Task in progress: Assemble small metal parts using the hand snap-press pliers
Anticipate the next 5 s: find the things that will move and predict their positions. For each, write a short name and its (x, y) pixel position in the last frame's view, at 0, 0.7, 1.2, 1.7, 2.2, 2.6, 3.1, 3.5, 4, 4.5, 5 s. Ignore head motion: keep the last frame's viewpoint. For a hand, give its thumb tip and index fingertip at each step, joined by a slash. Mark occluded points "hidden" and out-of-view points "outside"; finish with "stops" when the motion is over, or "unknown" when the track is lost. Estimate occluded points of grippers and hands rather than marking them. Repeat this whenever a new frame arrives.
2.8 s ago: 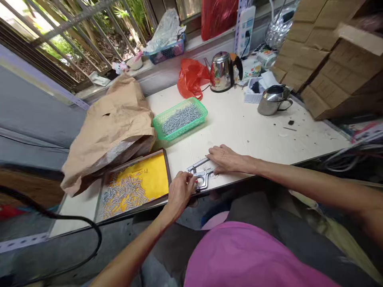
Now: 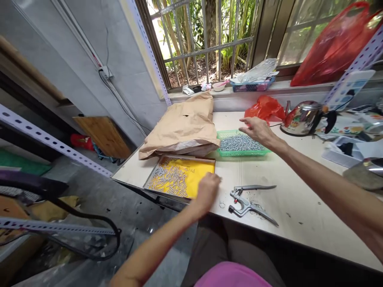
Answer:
silver snap-press pliers: (247, 203) (247, 197) (248, 195) (249, 195) (249, 197) (250, 198) (253, 198) (263, 198) (265, 195) (250, 194) (251, 193)
left hand: (219, 185)/(222, 184) (195, 171)/(195, 173) (243, 198)/(236, 200) (244, 201)/(238, 204) (246, 208)/(239, 210) (247, 208)/(239, 211) (246, 203)/(241, 204) (259, 204)/(264, 191) (259, 197)/(260, 193) (275, 223)/(280, 212) (245, 228)/(253, 224)
right hand: (240, 128)/(239, 123) (257, 206)/(253, 205) (259, 202)/(261, 205) (259, 201)/(262, 205) (260, 205)/(262, 208) (266, 211)/(260, 182) (266, 206)/(261, 189) (267, 210)/(265, 188) (264, 199)/(266, 194) (267, 180)/(268, 181) (239, 211)/(243, 214)

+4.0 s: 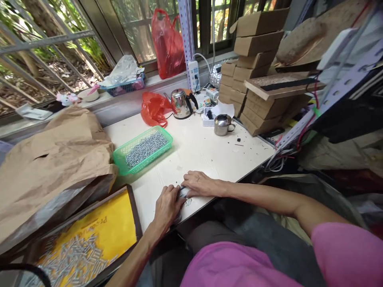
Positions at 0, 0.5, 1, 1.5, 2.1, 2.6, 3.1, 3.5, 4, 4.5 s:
silver snap-press pliers: (184, 192) (173, 202) (174, 201) (164, 217) (169, 209) (171, 205) stops
left hand: (182, 198)/(182, 192) (198, 211)/(197, 198) (171, 256)/(175, 244) (86, 237)/(85, 246) (97, 231)/(99, 232) (173, 217)/(170, 226) (176, 217)/(172, 225) (175, 216)/(173, 222) (176, 218)/(173, 224) (177, 219)/(173, 226)
right hand: (185, 197)/(186, 189) (181, 177)/(182, 176) (172, 228)/(176, 229) (135, 161)/(131, 160) (187, 209)/(187, 208) (187, 198)/(190, 199) (187, 197)/(190, 200) (188, 196)/(190, 199) (188, 198)/(189, 199) (190, 201)/(175, 182)

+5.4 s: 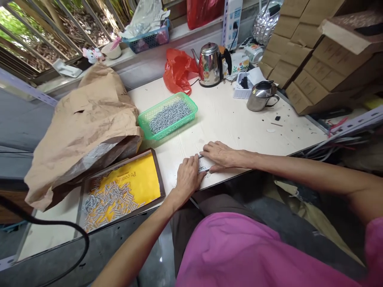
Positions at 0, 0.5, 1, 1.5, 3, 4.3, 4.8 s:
silver snap-press pliers: (203, 165) (201, 164) (186, 171) (182, 173) (194, 168) stops
left hand: (205, 171)/(200, 155) (203, 165)/(202, 163) (215, 180)/(214, 170) (212, 207)/(213, 199) (189, 177)/(187, 181) (196, 179)/(192, 186) (194, 179)/(193, 186)
right hand: (209, 170)/(204, 157) (206, 163)/(207, 161) (204, 150)/(205, 150) (184, 186)/(180, 190) (210, 164)/(210, 166) (211, 164)/(209, 166) (211, 169)/(195, 148)

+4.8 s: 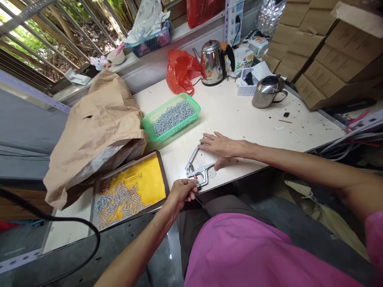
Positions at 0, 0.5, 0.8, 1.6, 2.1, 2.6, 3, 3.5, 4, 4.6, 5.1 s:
silver snap-press pliers: (199, 167) (199, 167) (199, 168) (207, 161) (194, 171) (194, 169) (191, 178) (189, 170) (196, 169) stops
left hand: (199, 180)/(197, 186) (200, 180)/(197, 187) (198, 178)/(196, 180) (208, 164)/(207, 163) (222, 180)/(220, 167) (213, 208)/(216, 202) (132, 190)/(135, 190) (153, 180)/(155, 181) (193, 178)/(191, 185) stops
right hand: (216, 169)/(199, 148) (212, 166)/(204, 151) (212, 166)/(210, 155) (209, 164)/(212, 160) (206, 150)/(206, 149) (192, 186)/(197, 187) (166, 144)/(167, 145) (198, 171)/(197, 168) (210, 169)/(209, 171) stops

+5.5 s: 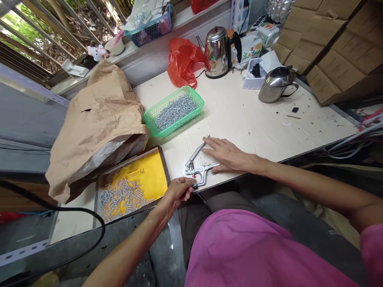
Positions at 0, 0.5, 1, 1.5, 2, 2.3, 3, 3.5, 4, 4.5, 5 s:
silver snap-press pliers: (199, 167) (199, 167) (208, 163) (207, 159) (195, 167) (193, 170) (195, 174) (195, 174) (197, 168) stops
left hand: (198, 179)/(195, 184) (198, 179)/(194, 186) (210, 170)/(207, 152) (208, 162)/(206, 162) (221, 177)/(221, 166) (222, 178)/(221, 168) (150, 188)/(155, 182) (136, 186)/(139, 189) (191, 179)/(190, 184) (193, 179)/(191, 185) (196, 180)/(191, 187)
right hand: (212, 171)/(204, 154) (213, 169)/(208, 153) (215, 170)/(209, 155) (210, 159)/(212, 158) (208, 145)/(208, 145) (194, 163)/(193, 163) (172, 132)/(172, 132) (201, 157)/(200, 158) (213, 169)/(213, 170) (213, 168)/(214, 170) (216, 167)/(215, 171)

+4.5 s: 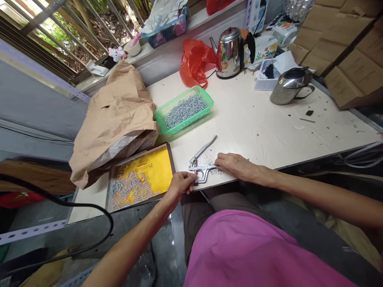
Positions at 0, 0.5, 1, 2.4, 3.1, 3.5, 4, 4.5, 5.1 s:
silver snap-press pliers: (203, 165) (203, 165) (203, 166) (203, 166) (210, 163) (213, 161) (213, 160) (197, 169) (193, 182)
left hand: (199, 175)/(196, 181) (201, 176)/(196, 183) (200, 177)/(194, 184) (202, 180)/(195, 186) (208, 174)/(205, 162) (215, 165)/(214, 159) (215, 168)/(215, 158) (231, 182)/(228, 167) (172, 192)/(175, 186)
right hand: (219, 166)/(220, 168) (222, 165)/(221, 169) (223, 165)/(220, 169) (220, 171)/(204, 146) (220, 168)/(215, 156) (216, 165)/(218, 159) (216, 160)/(216, 155) (204, 155)/(202, 155) (177, 170)/(179, 171)

